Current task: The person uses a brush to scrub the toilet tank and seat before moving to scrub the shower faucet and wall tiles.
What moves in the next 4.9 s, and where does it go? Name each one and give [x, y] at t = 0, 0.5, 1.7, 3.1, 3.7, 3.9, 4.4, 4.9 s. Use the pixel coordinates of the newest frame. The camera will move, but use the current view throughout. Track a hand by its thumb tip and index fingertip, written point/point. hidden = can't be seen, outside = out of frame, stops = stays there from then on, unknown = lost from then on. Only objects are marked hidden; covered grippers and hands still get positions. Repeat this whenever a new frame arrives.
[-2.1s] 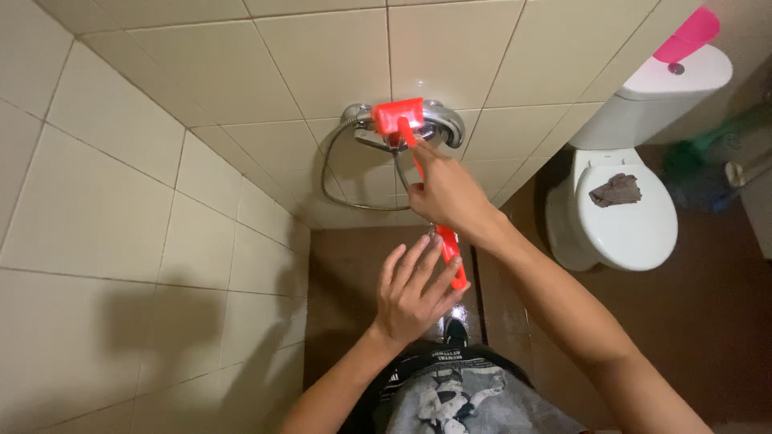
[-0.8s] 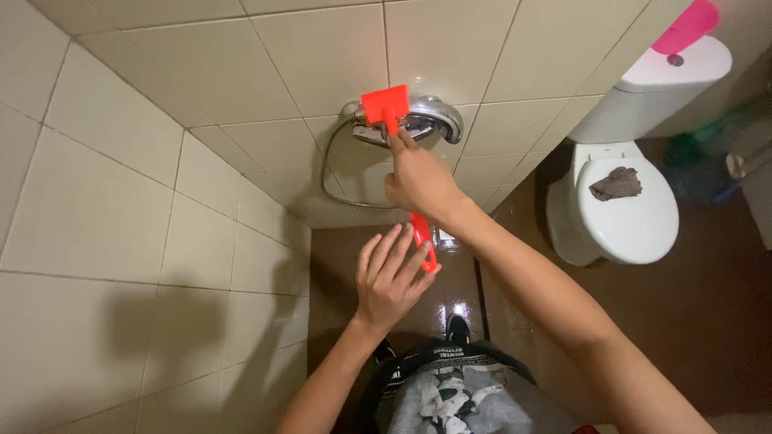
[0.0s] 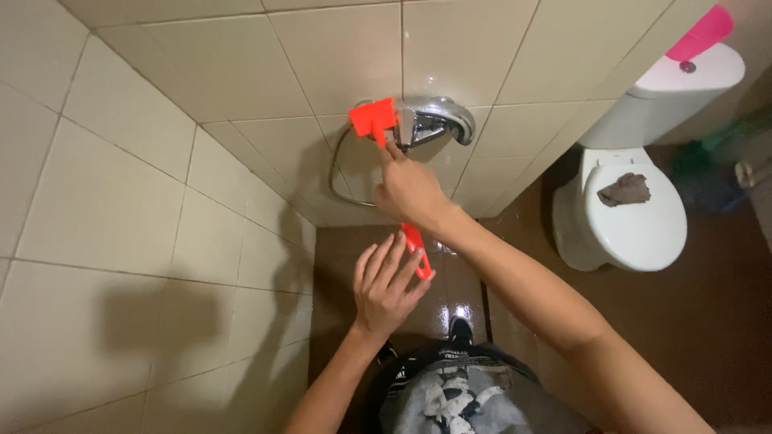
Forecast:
red long-handled scrub brush: [396, 178] [388, 182] [387, 180] [382, 181] [381, 183] [380, 183] [383, 188] [379, 182]
left hand: [430, 270]/[417, 249] [420, 264]/[408, 242] [417, 261]/[406, 241] [402, 264]/[394, 243] [403, 265]/[393, 247] [402, 268]/[393, 248] [403, 271]/[395, 250] [410, 273]/[402, 256]
right hand: [387, 188]/[386, 149] [383, 188]/[383, 164] [382, 187]/[382, 154] [377, 185]/[372, 154] [375, 185]/[372, 150] [374, 186]/[372, 160] [377, 191]/[376, 167] [376, 186]/[370, 156]

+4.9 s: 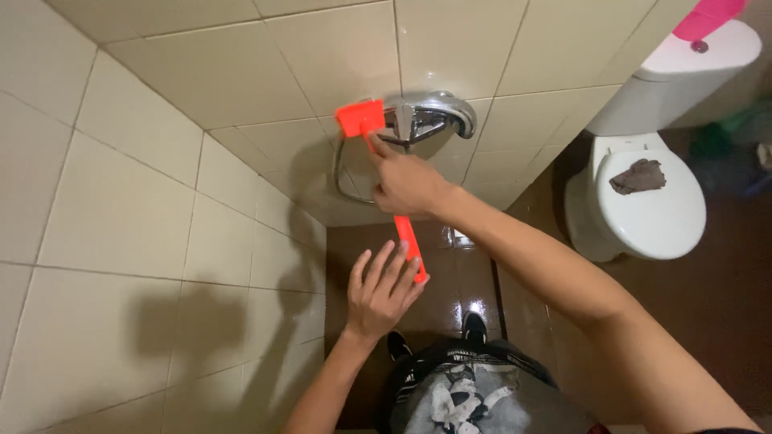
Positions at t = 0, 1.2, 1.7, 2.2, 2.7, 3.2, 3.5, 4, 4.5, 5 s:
red long-handled scrub brush: [388, 183] [452, 202] [459, 197] [454, 206] [447, 216] [432, 214] [433, 217] [439, 223] [456, 205] [461, 197]
left hand: [422, 274]/[413, 257] [459, 289]/[452, 272] [461, 285]/[457, 268] [455, 296]/[453, 277] [452, 299]/[447, 282] [445, 291]/[438, 275] [446, 293]/[439, 277] [454, 295]/[445, 279] [467, 293]/[458, 274] [468, 284]/[460, 269]
right hand: [386, 187]/[379, 158] [445, 201]/[446, 173] [450, 199]/[452, 170] [446, 204]/[446, 175] [441, 212]/[439, 189] [422, 213]/[423, 186] [423, 214]/[424, 192] [430, 217]/[429, 194] [448, 200]/[446, 176] [453, 194]/[451, 169]

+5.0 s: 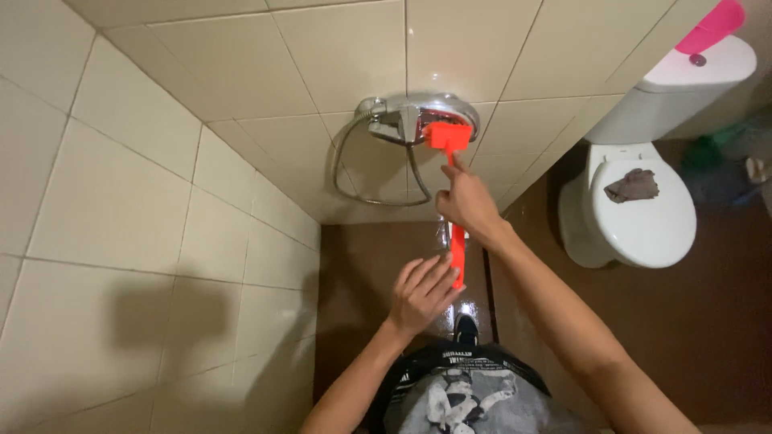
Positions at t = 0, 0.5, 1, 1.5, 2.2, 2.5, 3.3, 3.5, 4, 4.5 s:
red long-handled scrub brush: [455, 198] [463, 195] [464, 175] [460, 175] [466, 172] [468, 171] [488, 173] [493, 177] [500, 182] [499, 196]
left hand: [460, 285]/[452, 270] [465, 283]/[459, 264] [473, 265]/[466, 248] [470, 263]/[461, 246] [478, 263]/[470, 241] [479, 260]/[472, 238] [477, 262]/[479, 239] [483, 264]/[483, 241] [488, 271]/[491, 248] [479, 283]/[487, 263]
right hand: [447, 194]/[446, 170] [456, 189]/[453, 159] [455, 170]/[458, 133] [449, 171]/[451, 136] [457, 168]/[460, 125] [463, 168]/[465, 123] [478, 168]/[492, 125] [483, 171]/[497, 130] [492, 181]/[502, 139] [491, 196]/[502, 158]

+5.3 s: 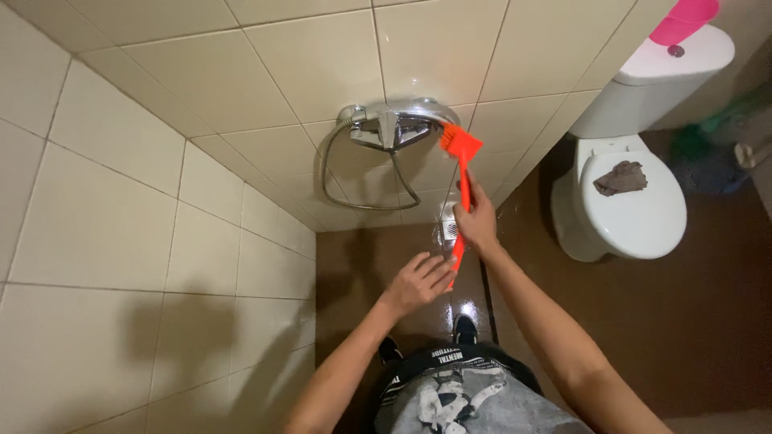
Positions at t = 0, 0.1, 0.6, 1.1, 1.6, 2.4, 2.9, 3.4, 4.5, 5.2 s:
red long-handled scrub brush: [466, 201] [467, 202] [472, 199] [475, 198] [476, 194] [458, 207] [489, 177] [509, 148] [504, 150] [495, 136]
chrome handheld shower head with hose: [421, 107] [421, 107] [421, 107] [421, 107] [421, 107] [421, 107] [421, 107] [421, 107] [446, 85] [444, 80]
left hand: [449, 285]/[452, 269] [449, 286]/[453, 271] [454, 281]/[457, 266] [457, 280]/[462, 266] [458, 278]/[460, 265] [454, 298]/[450, 281] [448, 264]/[431, 221] [460, 211]/[439, 172] [387, 115]/[395, 89] [393, 104]/[394, 91]
right hand: [460, 205]/[469, 169] [461, 206]/[470, 169] [468, 198]/[476, 164] [471, 200]/[477, 168] [474, 191]/[479, 162] [456, 224]/[459, 184] [484, 189]/[486, 151] [505, 164]/[500, 124] [501, 169]/[502, 129] [490, 165]/[494, 120]

